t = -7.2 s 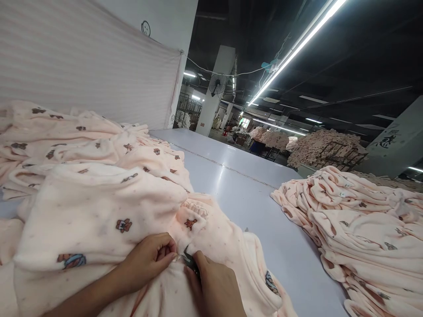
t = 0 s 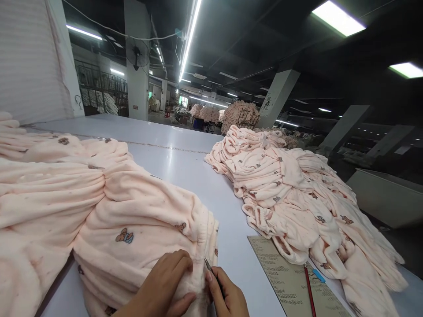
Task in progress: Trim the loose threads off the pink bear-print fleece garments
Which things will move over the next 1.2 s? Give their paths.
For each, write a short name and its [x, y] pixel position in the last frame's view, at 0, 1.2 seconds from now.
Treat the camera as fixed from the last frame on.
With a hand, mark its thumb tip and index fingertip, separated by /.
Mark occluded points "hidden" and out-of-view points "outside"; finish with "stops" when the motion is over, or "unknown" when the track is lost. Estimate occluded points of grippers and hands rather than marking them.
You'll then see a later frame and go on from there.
green-handled thread snips: [211, 274] [145, 275]
pink bear-print fleece garment: [142, 233] [76, 251]
left hand: [188, 295]/[191, 280] [18, 236]/[17, 224]
right hand: [207, 274]/[204, 286] [121, 279]/[131, 293]

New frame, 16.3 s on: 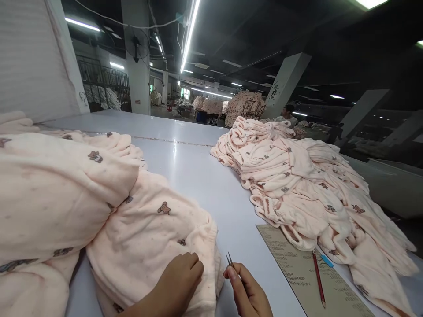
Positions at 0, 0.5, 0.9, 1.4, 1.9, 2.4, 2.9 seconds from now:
green-handled thread snips: [233, 268] [227, 281] [227, 278] [206, 290] [206, 285] [231, 272] [187, 285]
pink bear-print fleece garment: [159, 238] [162, 237] [162, 237] [159, 243] [157, 246] [154, 244] [131, 263]
left hand: [197, 277]/[202, 284] [201, 275]/[188, 302] [172, 266]/[162, 281] [178, 288]/[173, 298] outside [170, 274]/[177, 279] [95, 250]/[100, 227]
right hand: [228, 265]/[226, 282] [221, 278]/[220, 293] [220, 274]/[219, 290] [197, 289]/[199, 304] [198, 283]/[197, 297] [213, 266]/[226, 243] [164, 282]/[176, 297]

